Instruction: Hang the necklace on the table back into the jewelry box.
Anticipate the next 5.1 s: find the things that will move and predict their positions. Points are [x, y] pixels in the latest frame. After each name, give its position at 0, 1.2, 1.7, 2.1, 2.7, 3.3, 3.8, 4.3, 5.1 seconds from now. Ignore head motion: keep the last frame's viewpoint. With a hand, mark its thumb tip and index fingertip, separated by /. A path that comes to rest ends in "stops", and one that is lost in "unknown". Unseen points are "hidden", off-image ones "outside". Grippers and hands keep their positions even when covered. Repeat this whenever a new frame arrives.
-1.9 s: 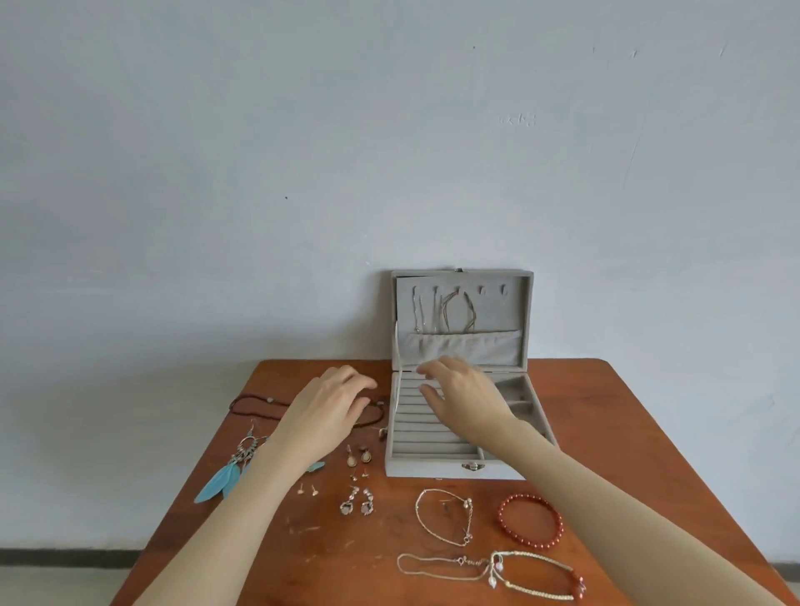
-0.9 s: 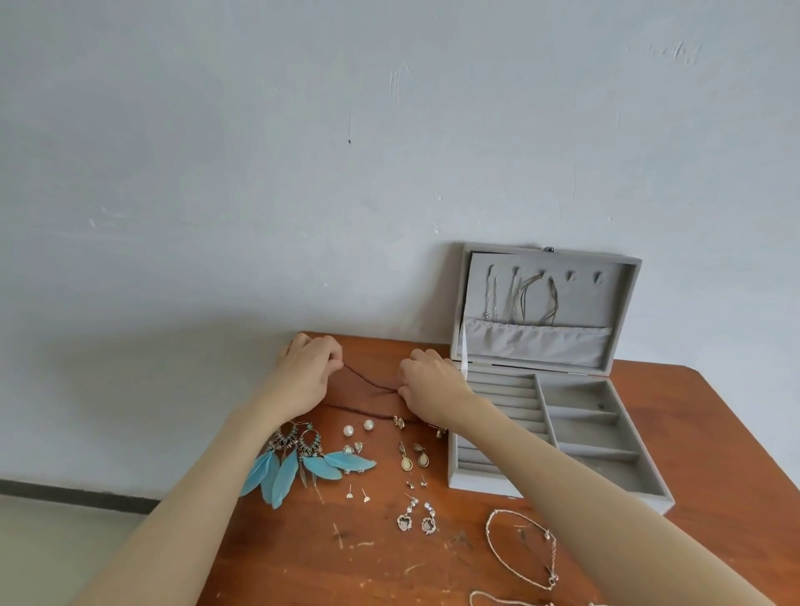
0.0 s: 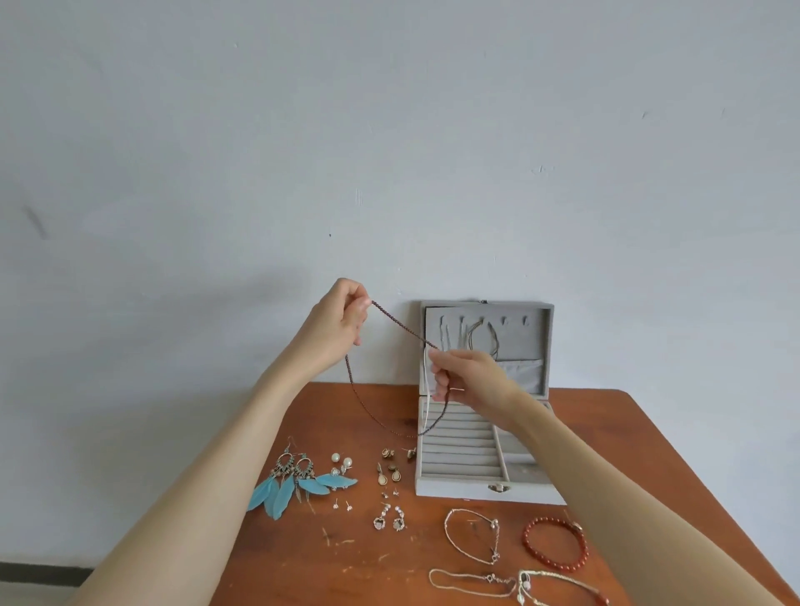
dark red beaded necklace: [398, 372] [451, 443] [467, 447] [456, 411] [494, 440] [506, 421] [520, 352] [516, 353] [506, 347]
left hand: [363, 295]/[367, 305] [443, 381]/[445, 382] [458, 410]/[463, 402] [413, 407]/[413, 412] [452, 440]/[474, 432] [492, 388]/[497, 412] [506, 330]/[501, 338] [499, 311]/[492, 327] [502, 364]/[502, 369]
right hand: [427, 356]/[434, 373] [447, 412]/[445, 416] [465, 388]/[462, 405] [484, 374]/[491, 403] [466, 380]/[476, 410] [497, 370]/[511, 399] [517, 336]/[519, 352] [517, 318]/[532, 341] [526, 369]/[516, 368]

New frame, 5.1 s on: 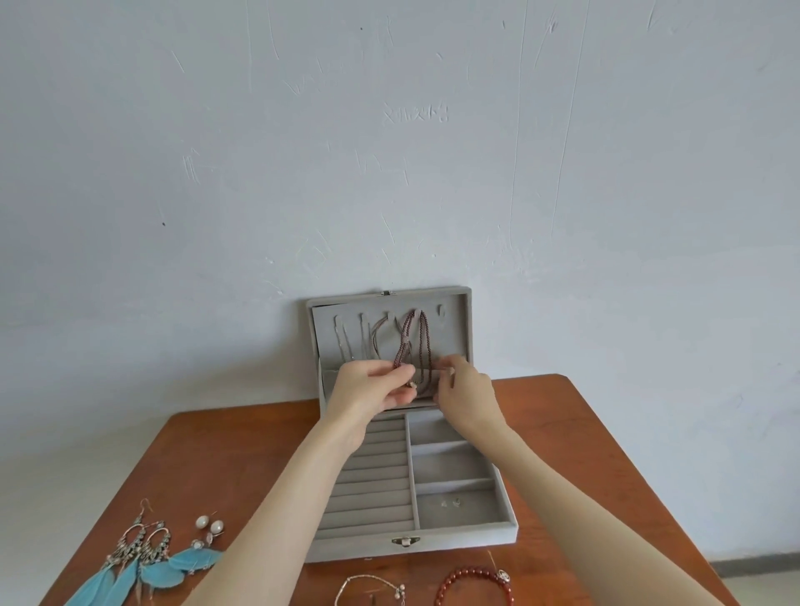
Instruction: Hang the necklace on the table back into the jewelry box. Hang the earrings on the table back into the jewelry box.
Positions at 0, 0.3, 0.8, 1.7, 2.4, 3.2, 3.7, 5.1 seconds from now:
dark red beaded necklace: [415, 347] [414, 344] [419, 341] [422, 342] [419, 330] stops
turquoise feather earring: [114, 570] [114, 570] [114, 570] [114, 570] [114, 570] [114, 570] [134, 571] [417, 372]
turquoise feather earring: [165, 565] [165, 565] [165, 565] [165, 565] [165, 565] [165, 565] [175, 559] [493, 411]
left hand: [411, 370]/[412, 375] [409, 351]/[409, 348] [418, 357]/[410, 368] [421, 364]/[420, 367] [398, 379]/[400, 363] [115, 519]/[127, 496] [149, 493]/[155, 493] [416, 333]/[426, 328]
right hand: [444, 368]/[436, 366] [443, 367]/[441, 364] [424, 370]/[443, 369] [442, 373]/[442, 376] [431, 387]/[429, 368] [181, 500]/[189, 483] [148, 509]/[147, 511] [475, 357]/[471, 362]

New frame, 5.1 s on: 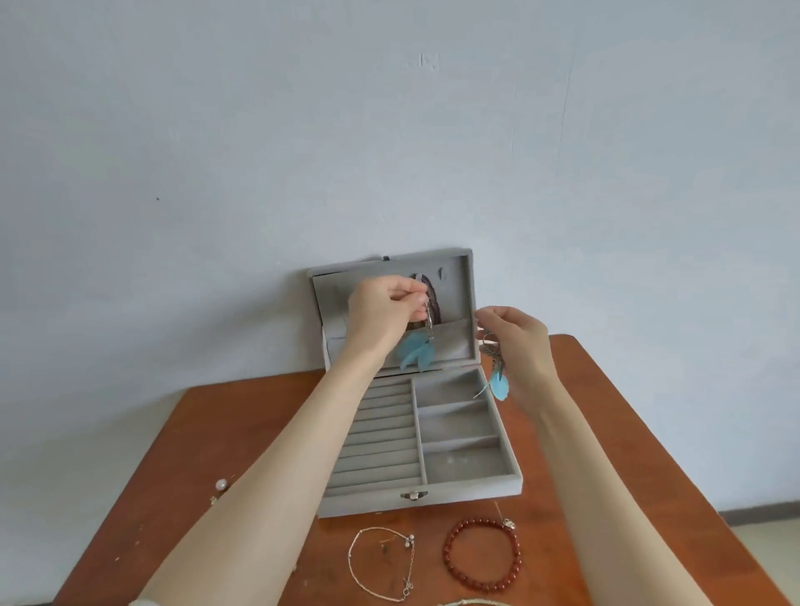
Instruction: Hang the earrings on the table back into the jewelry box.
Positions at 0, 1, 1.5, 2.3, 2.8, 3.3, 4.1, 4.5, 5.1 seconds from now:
turquoise feather earring: [420, 335] [461, 319] [462, 320] [461, 328] [454, 312] [434, 313] [435, 321] [443, 322] [452, 326]
turquoise feather earring: [496, 370] [486, 366] [485, 367] [484, 366] [497, 386] hidden hidden hidden hidden
left hand: [417, 297]/[427, 291] [436, 267]/[444, 272] [437, 272]/[440, 272] [435, 288]/[443, 280] [460, 304]/[433, 313] [428, 321]/[422, 328] [413, 325]/[405, 316] [409, 330]/[419, 311] [428, 332]/[442, 327]
right hand: [477, 318]/[473, 323] [467, 316]/[464, 322] [467, 317]/[461, 323] [468, 318]/[461, 324] [493, 309]/[483, 311] [468, 314]/[456, 318] [466, 317]/[454, 323] [468, 318]/[457, 322] [473, 313]/[465, 321]

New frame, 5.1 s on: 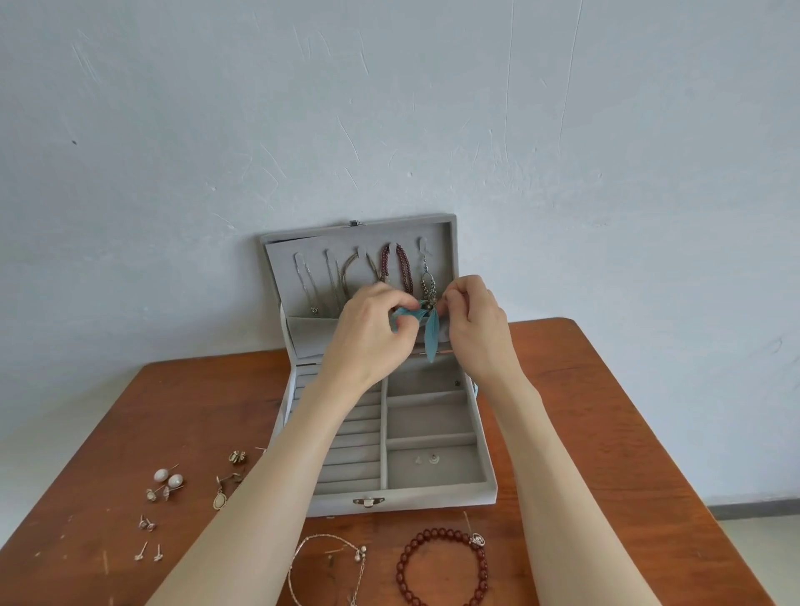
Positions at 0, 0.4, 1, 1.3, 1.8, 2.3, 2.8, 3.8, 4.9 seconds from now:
turquoise feather earring: [428, 306] [429, 306] [425, 306] [422, 302] [423, 301] [427, 309] [415, 299] [400, 288] [419, 298]
left hand: [401, 311]/[418, 306] [430, 287]/[400, 320] [406, 298]/[416, 300] [412, 301]/[416, 304] [401, 271]/[396, 279] [439, 286]/[414, 314] [414, 285]/[421, 296] [387, 296]/[376, 295] [429, 284]/[414, 285]

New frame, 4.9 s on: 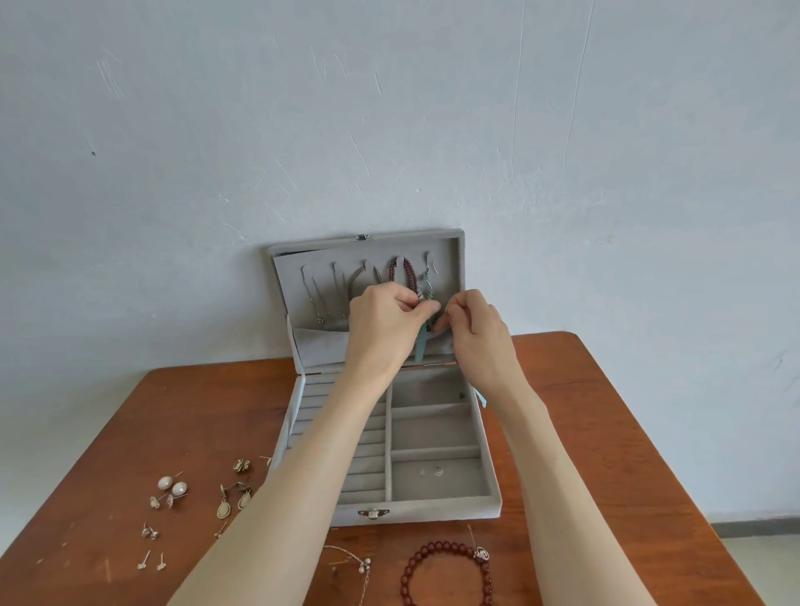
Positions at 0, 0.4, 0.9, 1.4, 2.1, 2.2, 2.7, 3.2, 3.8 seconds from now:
turquoise feather earring: [425, 310] [419, 304] [425, 308] [431, 305] [429, 304] [425, 306] [426, 306] [412, 300] [429, 305]
left hand: [435, 297]/[421, 297] [411, 285]/[411, 292] [424, 296]/[422, 302] [429, 287]/[429, 290] [431, 300]/[425, 305] [416, 308]/[408, 305] [426, 308]/[411, 309] [393, 295]/[396, 299] [404, 308]/[408, 314]

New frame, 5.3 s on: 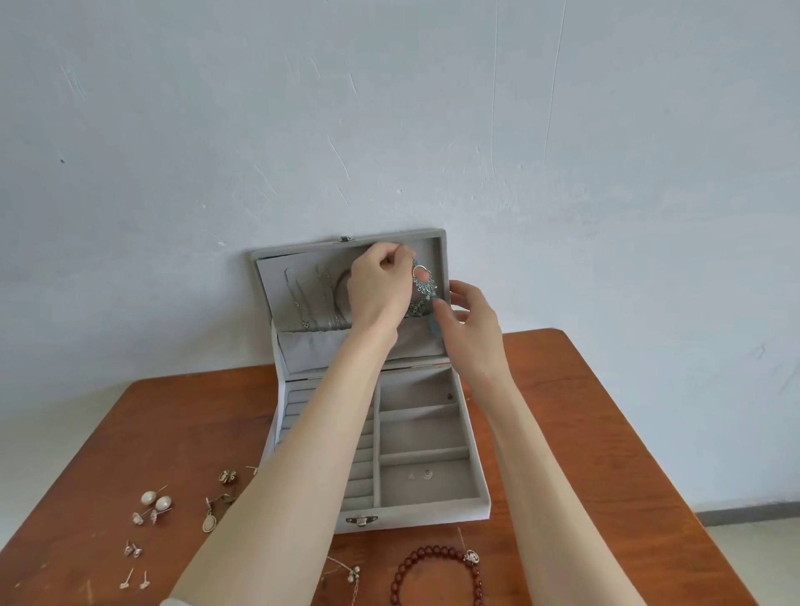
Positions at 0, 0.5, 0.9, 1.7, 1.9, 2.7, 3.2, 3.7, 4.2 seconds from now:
turquoise feather earring: [426, 294] [429, 295] [422, 318] [429, 325] [423, 296] [397, 319] [378, 304] [408, 318] [408, 319]
left hand: [405, 252]/[419, 259] [400, 252]/[414, 262] [400, 258]/[419, 277] [408, 268]/[403, 261] [407, 272]/[410, 258] [393, 311]/[392, 322] [354, 288]/[356, 296] [379, 300]/[381, 309] [397, 332]/[394, 338]
right hand: [439, 296]/[446, 277] [440, 296]/[445, 276] [441, 295]/[445, 275] [449, 303]/[442, 276] [446, 307]/[430, 285] [425, 333]/[424, 316] [404, 334]/[406, 331] [412, 333]/[405, 320] [420, 322]/[405, 323]

